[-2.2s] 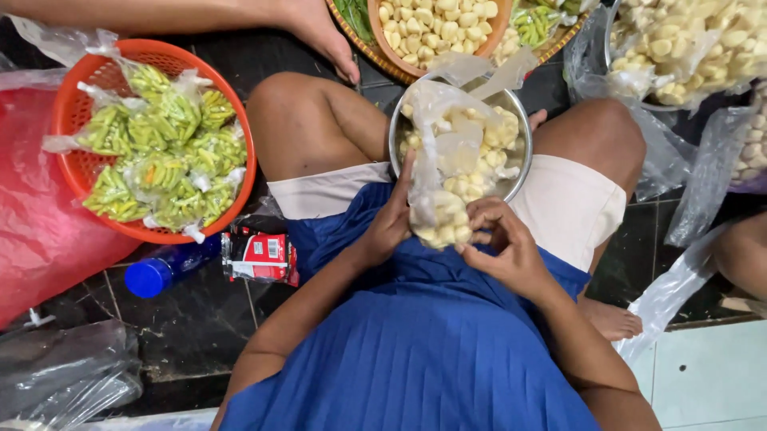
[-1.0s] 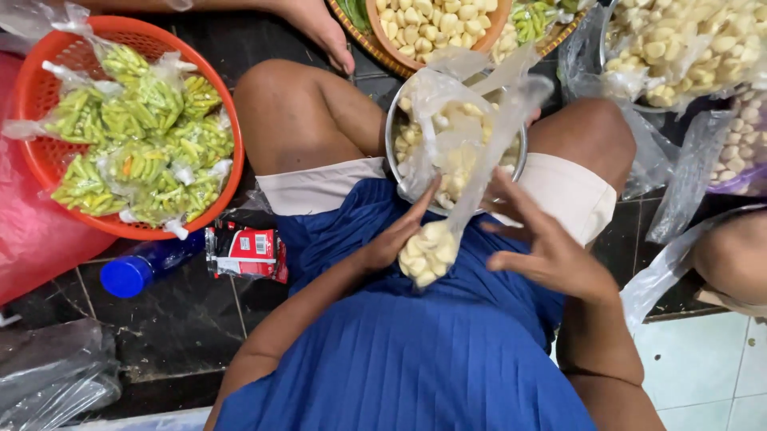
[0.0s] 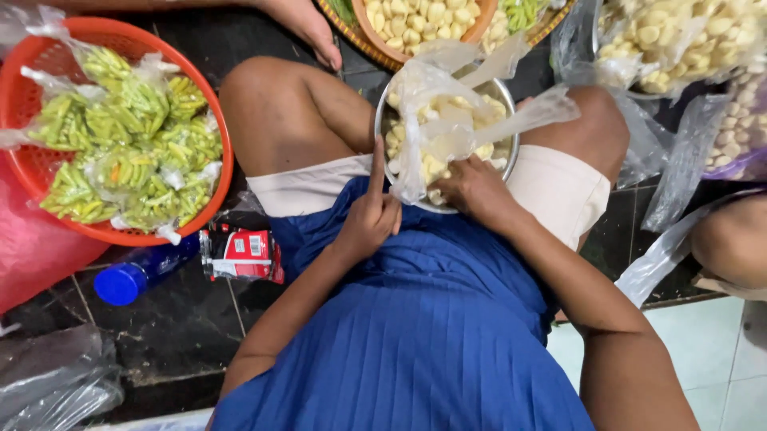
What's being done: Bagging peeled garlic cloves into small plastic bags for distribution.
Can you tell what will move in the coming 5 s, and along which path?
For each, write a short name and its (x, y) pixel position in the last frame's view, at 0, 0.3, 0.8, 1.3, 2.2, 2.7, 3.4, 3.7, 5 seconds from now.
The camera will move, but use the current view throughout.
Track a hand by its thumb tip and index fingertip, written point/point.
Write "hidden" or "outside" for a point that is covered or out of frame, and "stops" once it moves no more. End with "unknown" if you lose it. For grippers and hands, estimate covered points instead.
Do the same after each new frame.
small clear bag of garlic: hidden hidden hidden hidden (473, 195) (476, 226) (453, 218) (474, 212) (475, 216)
left hand: (394, 198)/(375, 141) (405, 212)/(390, 160) (424, 223)/(431, 188) (442, 231)/(448, 212) (444, 215)/(449, 222) (464, 246)/(461, 249) (446, 201)/(448, 217) (452, 220)/(461, 215) (461, 234)/(451, 240)
right hand: (446, 198)/(439, 187) (439, 202)/(441, 184) (443, 221)/(434, 213) (597, 180)/(637, 197) (490, 199)/(493, 190) (599, 165)/(630, 170) (451, 174)/(459, 168) (495, 184)/(502, 169) (485, 234)/(467, 205)

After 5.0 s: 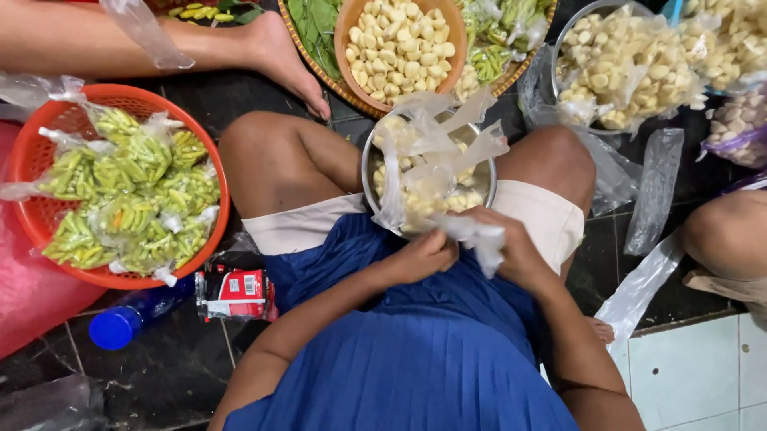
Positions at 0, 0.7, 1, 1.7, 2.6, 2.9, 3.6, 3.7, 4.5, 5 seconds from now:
small clear bag of garlic: (446, 174) (446, 174) (505, 73) (494, 74) stops
small clear bag of garlic: (461, 232) (522, 94) (509, 112) stops
bunch of small garlic bags: hidden (429, 183) (431, 164) (558, 109) (578, 91) stops
small clear bag of garlic: hidden hidden hidden (459, 167) (457, 165) (439, 201) (438, 222) (432, 196) (481, 253) (476, 230)
small clear bag of garlic: hidden hidden hidden (394, 168) (394, 168) (394, 168) (406, 165) (446, 168) (413, 174) (413, 174)
left hand: (452, 251)/(443, 257) (406, 224)/(399, 191) (406, 210)/(397, 180) (409, 209)/(420, 206) (421, 211)/(424, 183) (447, 236)/(440, 229) (438, 247)/(441, 227) (426, 232)/(432, 221) (448, 240)/(420, 257) (454, 245)/(442, 233)
right hand: (473, 250)/(455, 223) (518, 124)/(567, 68) (417, 171)/(455, 89) (636, 43)/(599, 39) (462, 195)/(457, 191) (482, 215)/(471, 206) (415, 171)/(411, 163) (468, 178)/(459, 165) (503, 225)/(497, 221) (489, 207)/(454, 212)

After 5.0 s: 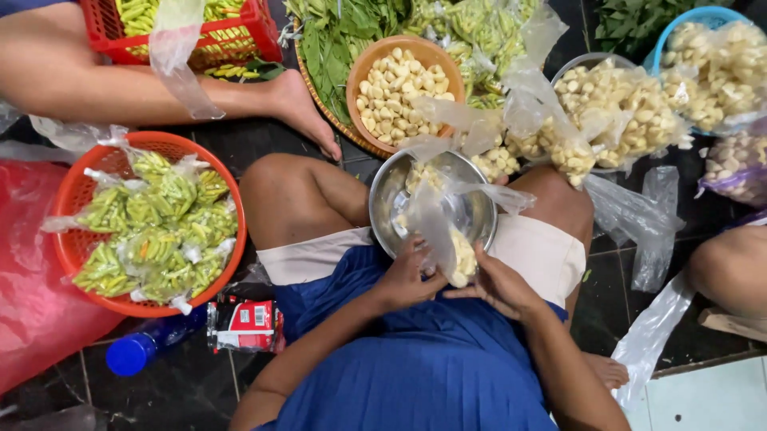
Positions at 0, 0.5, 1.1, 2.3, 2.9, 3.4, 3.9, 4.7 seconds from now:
small clear bag of garlic: (459, 257) (494, 237) (464, 242) (649, 196) (662, 269) stops
small clear bag of garlic: (409, 215) (409, 215) (394, 226) (398, 236) (400, 223) (425, 234) (435, 240) (505, 201)
left hand: (448, 278)/(437, 268) (442, 273)/(434, 254) (405, 262)/(400, 245) (396, 271)/(395, 261) (411, 288)/(405, 296) (421, 291)/(413, 300) (418, 291)/(409, 291) (420, 282)/(421, 280)
right hand: (480, 243)/(449, 250) (547, 229)/(548, 221) (557, 219)/(563, 219) (704, 249)/(758, 236) (385, 183)/(393, 188) (415, 196)/(419, 195) (411, 223)/(421, 218) (507, 148)/(503, 136)

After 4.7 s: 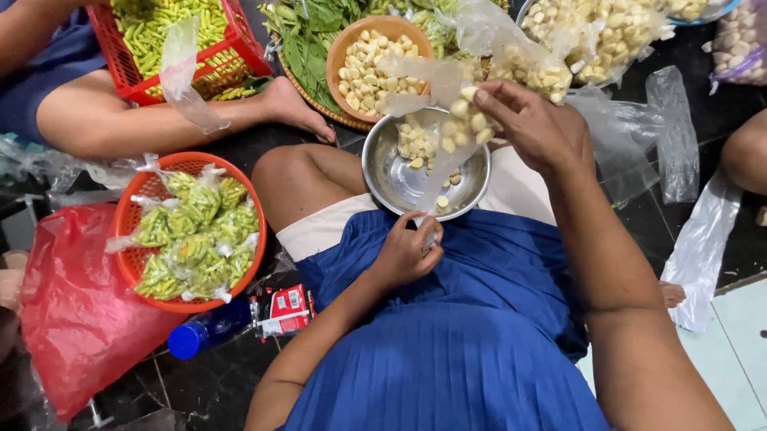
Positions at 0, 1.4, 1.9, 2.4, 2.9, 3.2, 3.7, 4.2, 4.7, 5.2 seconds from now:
small clear bag of garlic: (463, 125) (418, 158) (577, 111) (553, 170) stops
small clear bag of garlic: (415, 140) (415, 140) (415, 140) (415, 140) (405, 143) (418, 141) (409, 151) (417, 159) (420, 183) (423, 179)
left hand: (436, 244)/(434, 240) (434, 222)/(441, 218) (430, 232)/(437, 229) (438, 238)/(441, 236) (431, 236)/(431, 238) (432, 235)/(433, 238) (435, 237)/(434, 239) (435, 237)/(436, 238) (443, 250)/(443, 252) (442, 243)/(444, 245)
right hand: (478, 98)/(475, 92) (458, 91)/(460, 90) (753, 98)/(729, 80) (644, 129)/(660, 107) (399, 150)/(401, 126) (416, 144)/(426, 122) (417, 149)/(419, 145) (417, 158)/(421, 151) (406, 166)/(414, 157) (417, 142)/(423, 133)

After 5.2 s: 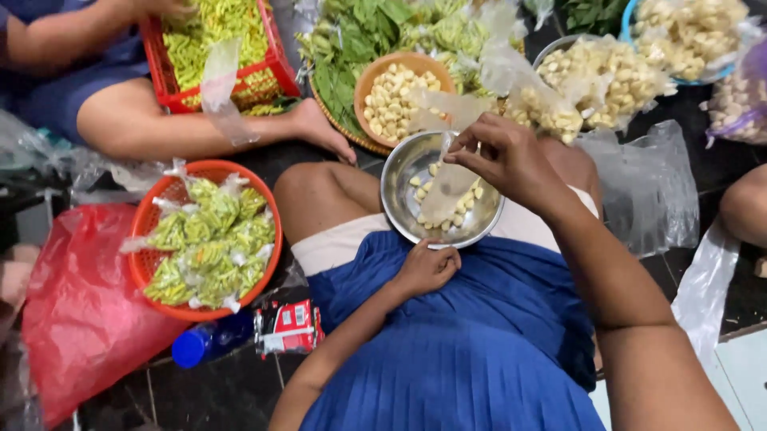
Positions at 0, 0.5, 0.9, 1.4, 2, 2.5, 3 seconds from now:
small clear bag of garlic: (467, 110) (467, 110) (467, 110) (454, 127) (475, 183) (464, 186) (457, 188)
small clear bag of garlic: (445, 198) (527, 156) (628, 152) (641, 168) stops
left hand: (455, 263)/(456, 265) (447, 262)/(450, 265) (448, 264)/(450, 269) (434, 268)/(438, 274) (457, 246)/(462, 249) (455, 246)/(460, 247) (453, 245)/(454, 246)
right hand: (449, 160)/(455, 152) (633, 121)/(645, 102) (669, 149)/(680, 127) (467, 147)/(458, 117) (498, 205)/(493, 180) (492, 206)/(496, 185) (499, 173)/(491, 165)

